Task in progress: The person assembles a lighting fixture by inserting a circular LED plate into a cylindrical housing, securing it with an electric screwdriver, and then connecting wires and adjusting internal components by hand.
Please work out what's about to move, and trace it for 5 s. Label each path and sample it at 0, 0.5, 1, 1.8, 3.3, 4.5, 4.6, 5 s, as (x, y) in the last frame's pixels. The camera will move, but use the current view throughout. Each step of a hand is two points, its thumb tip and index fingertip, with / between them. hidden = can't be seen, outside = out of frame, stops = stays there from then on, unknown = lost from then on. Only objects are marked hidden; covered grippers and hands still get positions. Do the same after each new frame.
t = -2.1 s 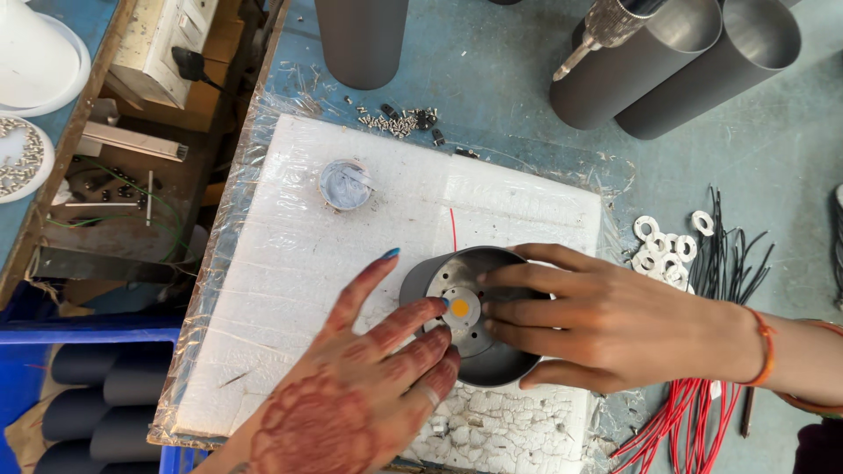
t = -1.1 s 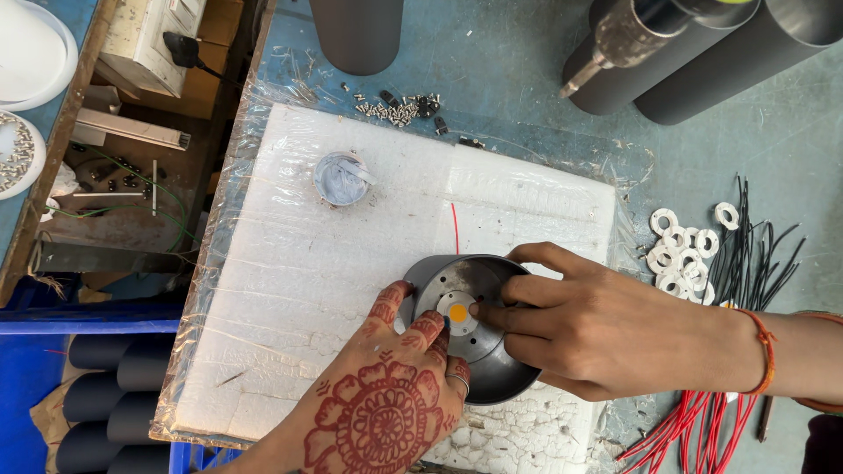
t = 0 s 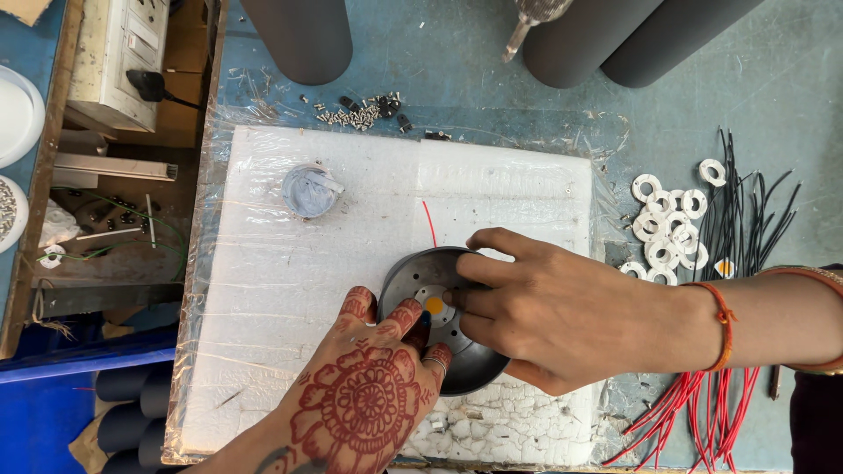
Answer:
white plastic LED holder ring: (433, 305) (435, 310) (431, 306) (410, 307) (493, 212) stops
left hand: (437, 364)/(408, 349) (435, 377)/(416, 379) (429, 376)/(420, 373) (429, 369)/(370, 244) (419, 347)/(389, 249) stops
right hand: (507, 354)/(506, 327) (512, 363)/(504, 344) (509, 388)/(492, 337) (475, 318)/(442, 307) (522, 256)/(513, 233) (452, 323)/(456, 315) stops

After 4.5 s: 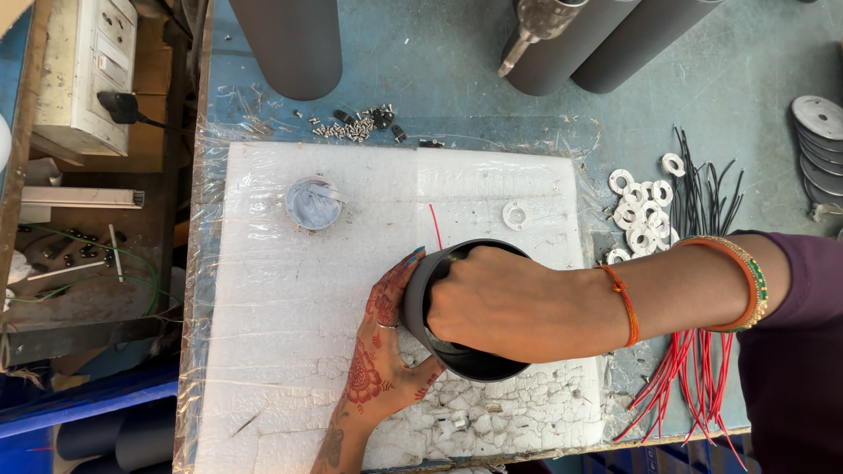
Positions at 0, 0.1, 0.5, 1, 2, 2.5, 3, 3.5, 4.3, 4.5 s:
white plastic LED holder ring: (516, 215) (516, 215) (516, 215) (516, 215) (528, 222) (492, 338) hidden hidden (455, 306) (456, 307)
left hand: (451, 352)/(416, 258) (450, 352)/(416, 258) (452, 353)/(415, 261) (448, 353)/(415, 261) (452, 358)/(422, 263) (463, 359)/(418, 265) (457, 361)/(419, 260) (454, 359)/(419, 259) (457, 362)/(404, 264) (445, 385)/(404, 317)
right hand: (485, 328)/(489, 319) (485, 329)/(489, 319) (486, 328)/(489, 319) (490, 325)/(485, 317) (535, 240)/(514, 212) (527, 357)/(492, 315) (505, 313)/(482, 309) (496, 319)/(473, 310) (509, 316)/(474, 298) (542, 366)/(512, 307)

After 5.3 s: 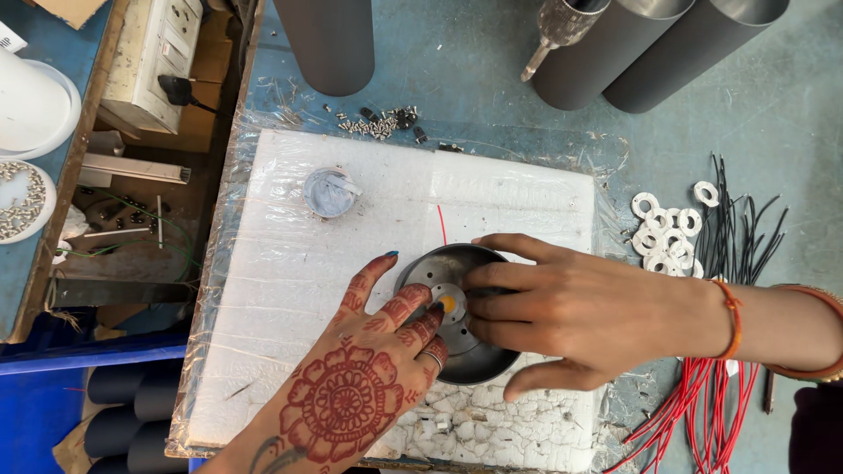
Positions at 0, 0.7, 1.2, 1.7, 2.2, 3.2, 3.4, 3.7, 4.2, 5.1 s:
dark grey cylindrical lamp housing: (458, 313) (458, 314) (459, 312) (462, 318) (461, 315) (455, 308) (457, 311) (456, 309) (453, 295) (453, 295)
left hand: (434, 355)/(430, 350) (429, 357)/(424, 354) (428, 378)/(416, 381) (443, 357)/(434, 363) (417, 322)/(413, 321) (417, 332)/(420, 319) (418, 335)/(421, 318) (420, 339)/(425, 320) (418, 349)/(426, 327) (341, 360)/(358, 346)
right hand: (510, 396)/(479, 331) (517, 377)/(494, 318) (508, 381)/(495, 317) (522, 381)/(528, 335) (485, 393)/(504, 347) (507, 346)/(503, 325) (514, 354)/(506, 330) (517, 361)/(506, 331) (514, 382)/(504, 330) (657, 296)/(646, 282)

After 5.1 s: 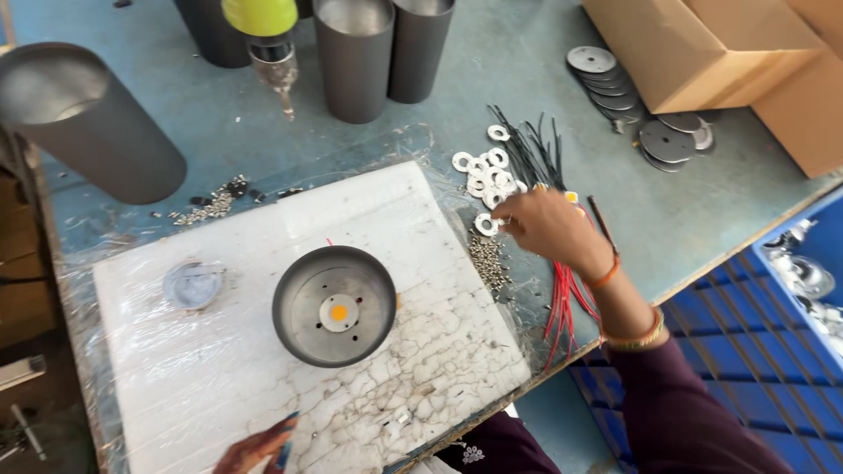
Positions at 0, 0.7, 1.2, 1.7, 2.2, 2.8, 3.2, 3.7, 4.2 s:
green electric screwdriver: (265, 29) (265, 29) (265, 29) (265, 29) (265, 29) outside (381, 34) (386, 16) outside
small metal screw: hidden hidden hidden hidden hidden hidden hidden (177, 333) (242, 351)
left hand: (287, 435)/(297, 411) (354, 403)/(366, 374) (287, 412)/(308, 376) (200, 413)/(188, 369) (177, 345)/(169, 300) (184, 344)/(185, 329) (199, 325)/(200, 332) (155, 358)/(141, 352) (216, 371)/(228, 355)
right hand: (501, 227)/(489, 220) (482, 262)/(473, 250) (423, 344)/(405, 327) (329, 414)/(292, 413) outside outside outside/(329, 42) (511, 9)/(354, 106) outside/(232, 153)

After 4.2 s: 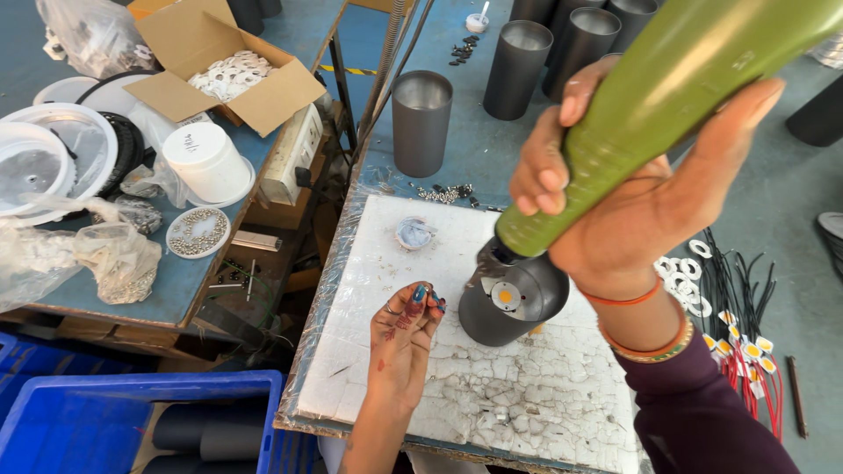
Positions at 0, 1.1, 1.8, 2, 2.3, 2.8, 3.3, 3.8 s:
green electric screwdriver: (645, 105) (624, 119) (676, 123) (674, 124) (668, 128) (691, 130) (728, 180) (702, 180)
small metal screw: (436, 296) (453, 298) (486, 287) (473, 296) (475, 293) (504, 278) (551, 273) hidden
left hand: (418, 299)/(426, 294) (443, 305)/(454, 308) (467, 314)/(457, 288) (469, 307)/(466, 290) (469, 304)/(468, 292) (502, 340)/(488, 277) (474, 356)/(498, 289) (385, 277)/(393, 268)
right hand: (792, 128)/(586, 160) (759, 133)/(552, 168) (842, 156)/(621, 154) (838, 159)/(613, 158) (828, 164)/(603, 167) outside/(662, 153) (817, 167)/(715, 167) (797, 175)/(690, 169)

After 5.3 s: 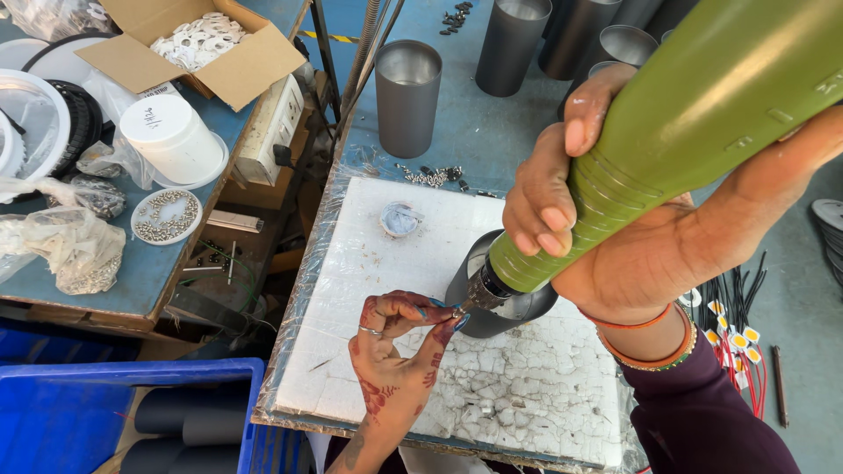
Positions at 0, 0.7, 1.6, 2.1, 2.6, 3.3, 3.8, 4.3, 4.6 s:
green electric screwdriver: (685, 118) (723, 104) (697, 175) (695, 179) (703, 166) (693, 159) (685, 175) (672, 188) (653, 203)
small metal screw: (456, 312) (486, 292) (533, 235) (523, 247) (510, 261) (493, 281) (488, 281) hidden hidden
left hand: (451, 326)/(418, 313) (476, 328)/(434, 275) (466, 317)/(492, 317) (453, 316)/(482, 308) (452, 312)/(480, 304) (463, 312)/(481, 310) (464, 314)/(473, 317) (469, 314)/(473, 326) (479, 302)/(497, 302)
right hand: outside/(589, 175) outside/(653, 134) (739, 121)/(708, 127) (738, 131)/(702, 134) (798, 150)/(699, 142) (825, 199)/(611, 206) (742, 227)/(574, 210) (699, 240)/(558, 228) (689, 242)/(550, 235)

